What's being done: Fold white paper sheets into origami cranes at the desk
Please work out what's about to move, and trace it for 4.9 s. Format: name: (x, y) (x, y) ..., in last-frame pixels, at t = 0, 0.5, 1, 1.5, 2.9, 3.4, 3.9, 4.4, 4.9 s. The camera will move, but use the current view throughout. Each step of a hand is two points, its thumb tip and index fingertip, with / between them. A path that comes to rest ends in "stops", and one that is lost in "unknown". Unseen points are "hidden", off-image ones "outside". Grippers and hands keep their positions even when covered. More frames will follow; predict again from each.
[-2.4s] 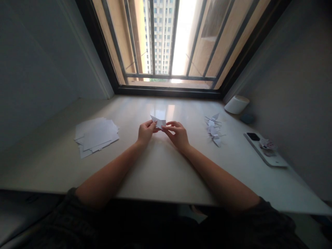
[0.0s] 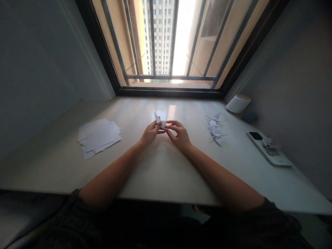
partly folded white paper crane: (160, 122) (161, 121) (162, 123) (164, 125) (167, 127) (164, 123) stops
left hand: (162, 122)/(164, 119) (166, 125)/(162, 116) (166, 124)/(164, 119) (166, 126)/(166, 121) (170, 129)/(170, 131) (162, 125)/(164, 119) stops
right hand: (166, 130)/(163, 128) (166, 129)/(166, 129) (167, 127)/(167, 129) (172, 125)/(171, 125) (173, 128)/(168, 123) (170, 127)/(168, 118) (167, 128)/(167, 119) (168, 128)/(168, 122) (167, 128)/(166, 122)

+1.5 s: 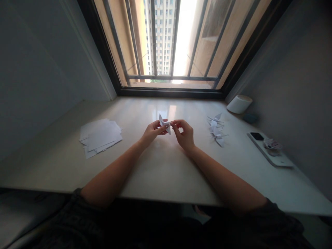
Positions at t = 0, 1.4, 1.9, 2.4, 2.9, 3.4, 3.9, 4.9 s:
left hand: (167, 126)/(167, 121) (170, 129)/(171, 131) (163, 125)/(165, 119) (162, 127)/(163, 118) (164, 127)/(165, 120) (164, 126)/(164, 119) (163, 123)/(165, 122) (168, 130)/(168, 127)
right hand: (173, 125)/(172, 125) (174, 128)/(169, 123) (171, 127)/(169, 118) (168, 128)/(168, 119) (168, 128)/(169, 122) (168, 128)/(167, 122) (168, 128)/(166, 120) (170, 128)/(170, 123)

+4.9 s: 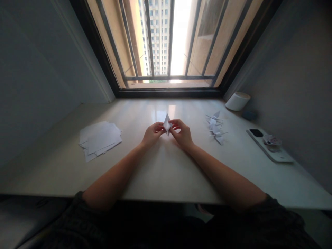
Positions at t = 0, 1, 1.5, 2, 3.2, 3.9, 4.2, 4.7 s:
left hand: (167, 130)/(167, 127) (167, 129)/(168, 126) (170, 131)/(170, 128) (167, 128)/(168, 127) (165, 126)/(166, 125) (163, 124)/(164, 124) (164, 125)/(165, 124) (167, 127)/(166, 127)

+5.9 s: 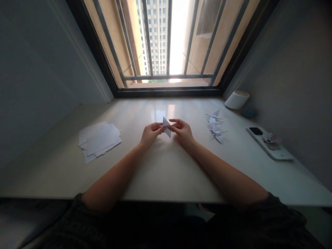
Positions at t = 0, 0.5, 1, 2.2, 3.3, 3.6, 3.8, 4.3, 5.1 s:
left hand: (166, 127)/(166, 125) (166, 126)/(166, 128) (164, 125)/(164, 127) (165, 125)/(166, 124) (159, 119)/(162, 124) (153, 116)/(160, 121) (166, 126)/(166, 127) (163, 123)/(165, 127) (160, 120)/(162, 123)
right hand: (169, 126)/(170, 121) (168, 126)/(166, 123) (168, 126)/(166, 124) (165, 129)/(168, 136) stops

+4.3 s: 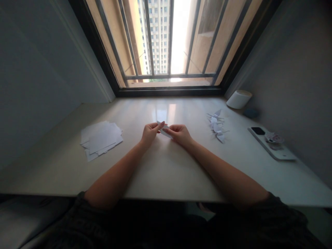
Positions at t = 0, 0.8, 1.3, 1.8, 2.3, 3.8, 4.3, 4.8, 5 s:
partly folded white paper crane: (165, 131) (165, 131) (167, 127) stops
right hand: (165, 130)/(171, 136) (165, 130)/(171, 136) (168, 127)/(171, 133) (169, 125)/(169, 131) (167, 127)/(169, 133) (170, 124)/(169, 128) stops

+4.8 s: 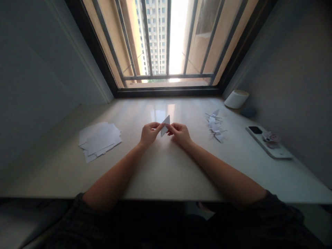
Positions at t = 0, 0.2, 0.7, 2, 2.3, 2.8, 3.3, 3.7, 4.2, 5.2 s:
partly folded white paper crane: (165, 126) (165, 126) (171, 128) (173, 125) (166, 119) (166, 120) (165, 123) stops
left hand: (164, 125)/(164, 128) (164, 125)/(164, 129) (170, 130)/(168, 135) (169, 128)/(168, 131) (162, 122)/(162, 123) (161, 123)/(162, 121) (161, 123)/(162, 118) (165, 127)/(165, 123) stops
right hand: (167, 125)/(168, 131) (168, 125)/(167, 129) (168, 125)/(168, 129) (172, 121)/(172, 125) (174, 120)/(180, 117) (166, 128)/(167, 122) (166, 128)/(165, 121) (167, 127)/(167, 119) (167, 126)/(166, 122) (168, 125)/(168, 124)

